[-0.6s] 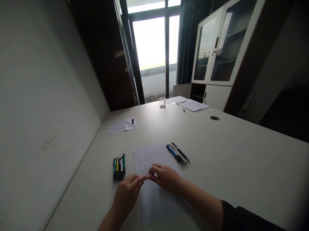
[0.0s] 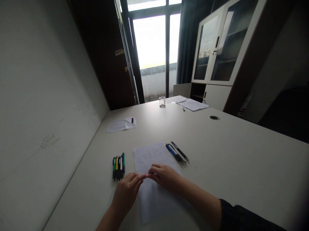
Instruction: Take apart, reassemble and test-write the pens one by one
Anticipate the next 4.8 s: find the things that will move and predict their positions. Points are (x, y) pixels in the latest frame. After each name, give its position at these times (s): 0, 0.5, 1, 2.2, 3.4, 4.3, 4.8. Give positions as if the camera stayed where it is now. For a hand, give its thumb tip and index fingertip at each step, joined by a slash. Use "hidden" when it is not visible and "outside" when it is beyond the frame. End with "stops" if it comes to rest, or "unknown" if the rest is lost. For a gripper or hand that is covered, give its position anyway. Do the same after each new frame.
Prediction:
pink pen barrel: (143, 176) (143, 176) (143, 177) (141, 174) (132, 169) (138, 174) (138, 173)
pink pen tip cone: (148, 175) (148, 175) (148, 175) (149, 170) (144, 179) stops
thin ink refill: hidden hidden hidden hidden (138, 163) (143, 171) (144, 169)
left hand: (141, 181)/(147, 175) (141, 181)/(147, 175) (141, 181)/(146, 176) (133, 183)/(146, 171) (127, 179)/(136, 164) (131, 182)/(143, 170) (131, 181)/(142, 170)
right hand: (149, 176)/(149, 176) (149, 176)/(149, 175) (149, 174)/(149, 175) (149, 170)/(149, 170) (149, 178)/(145, 180) (147, 170)/(146, 170) (149, 167)/(149, 170)

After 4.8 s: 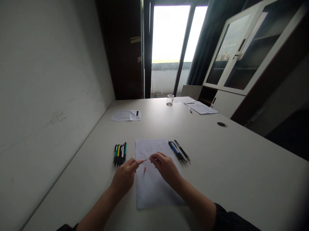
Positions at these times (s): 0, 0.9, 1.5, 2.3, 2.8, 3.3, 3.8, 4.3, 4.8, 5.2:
pink pen barrel: (139, 162) (138, 161) (140, 164) (139, 164) (138, 163) (137, 161) (137, 161) (137, 162) (140, 165) (152, 167)
small pen spring: (149, 158) (149, 168) stops
thin ink refill: (146, 160) (144, 159) (147, 162) (148, 161) (157, 154) (163, 157) (154, 169) (153, 175) stops
left hand: (132, 168)/(144, 160) (131, 168)/(143, 159) (133, 169)/(146, 162) (134, 169)/(146, 161) (133, 167)/(144, 160) (134, 166)/(143, 159) (138, 164)/(142, 161) (139, 165)/(142, 163) (139, 171)/(143, 169) (145, 181)/(151, 181)
right hand: (151, 158)/(151, 161) (151, 169)/(151, 169) (150, 164)/(149, 163) (152, 160)/(154, 163) (162, 153)/(163, 156) (167, 158)/(166, 160) (161, 177)/(159, 181) (159, 180)/(157, 181) (159, 174)/(156, 176) (157, 167)/(155, 154)

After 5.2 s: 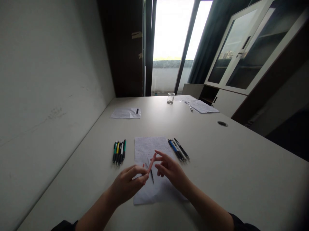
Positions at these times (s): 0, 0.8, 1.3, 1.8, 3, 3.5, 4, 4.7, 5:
pink pen barrel: (151, 164) (153, 165) (158, 168) (163, 171) (157, 174) stops
left hand: (144, 178)/(149, 178) (146, 180)/(150, 182) (145, 175)/(149, 175) (139, 166)/(143, 161) (138, 170)/(141, 169) (138, 170)/(141, 169) (139, 170)/(141, 171) stops
right hand: (156, 165)/(155, 151) (158, 163)/(156, 153) (160, 159)/(160, 150) (161, 162)/(158, 152) (159, 165)/(158, 159) (160, 169)/(157, 162) (160, 170)/(156, 163) (159, 170)/(155, 170) (159, 171)/(155, 171)

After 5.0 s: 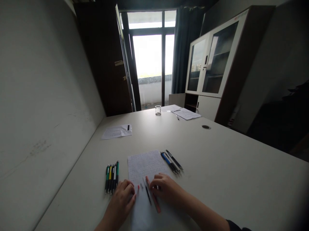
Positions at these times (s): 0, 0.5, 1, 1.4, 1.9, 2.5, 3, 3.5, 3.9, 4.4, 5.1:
pink pen barrel: (153, 195) (153, 195) (153, 195) (153, 195) (155, 192) (154, 187) (152, 191) (151, 206) (144, 194) (144, 201) (145, 201)
left hand: (133, 195)/(135, 196) (133, 195)/(135, 196) (133, 195)/(135, 196) (133, 195)/(135, 196) (133, 195)/(135, 196) (133, 194)/(136, 194) (134, 191)/(138, 183) (145, 205)/(149, 201) (138, 198)/(142, 195) (141, 203)/(142, 207) (141, 204)/(142, 209)
right hand: (153, 190)/(149, 192) (153, 190)/(150, 191) (153, 190)/(150, 191) (153, 190)/(150, 191) (155, 194)/(152, 194) (159, 193)/(153, 188) (157, 197)/(153, 189) (149, 211)/(151, 200) (151, 191)/(152, 191) (149, 184)/(147, 187) (151, 196)/(151, 195)

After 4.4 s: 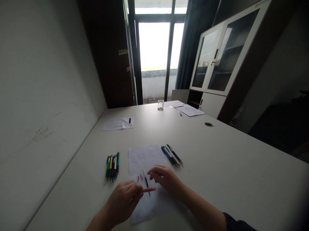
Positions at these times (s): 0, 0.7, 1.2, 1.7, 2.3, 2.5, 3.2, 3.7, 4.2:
pink pen barrel: (144, 191) (144, 190) (141, 186) (139, 182) (139, 180) (138, 179) (139, 180) (136, 176) (132, 174)
thin ink refill: (146, 182) (150, 181) (150, 176) (159, 166) (158, 166) (150, 173) (150, 176) (145, 173) (138, 172)
left hand: (141, 192)/(142, 195) (141, 193)/(142, 197) (138, 188)/(140, 192) (136, 185)/(138, 189) (135, 184)/(137, 186) (135, 183)/(139, 183) (136, 184)/(139, 184) (134, 180)/(138, 179) (132, 177)/(137, 175)
right hand: (150, 175)/(147, 178) (151, 187)/(151, 186) (152, 175)/(152, 177) (163, 161)/(163, 163) (162, 163)/(160, 164) (154, 174)/(153, 170) (152, 177)/(153, 178) (149, 175)/(147, 174) (141, 179)/(139, 175)

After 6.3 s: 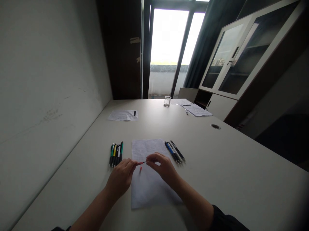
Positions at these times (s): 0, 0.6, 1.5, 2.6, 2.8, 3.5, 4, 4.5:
pink pen tip cone: (141, 170) (140, 170) (147, 158) (145, 163) stops
small pen spring: (145, 162) (141, 157) (143, 160) hidden hidden hidden hidden hidden
thin ink refill: (144, 162) (141, 157) (143, 160) hidden hidden hidden hidden hidden
right hand: (147, 163)/(147, 160) (143, 171)/(138, 166) (149, 160)/(148, 159) (146, 163)/(146, 164) stops

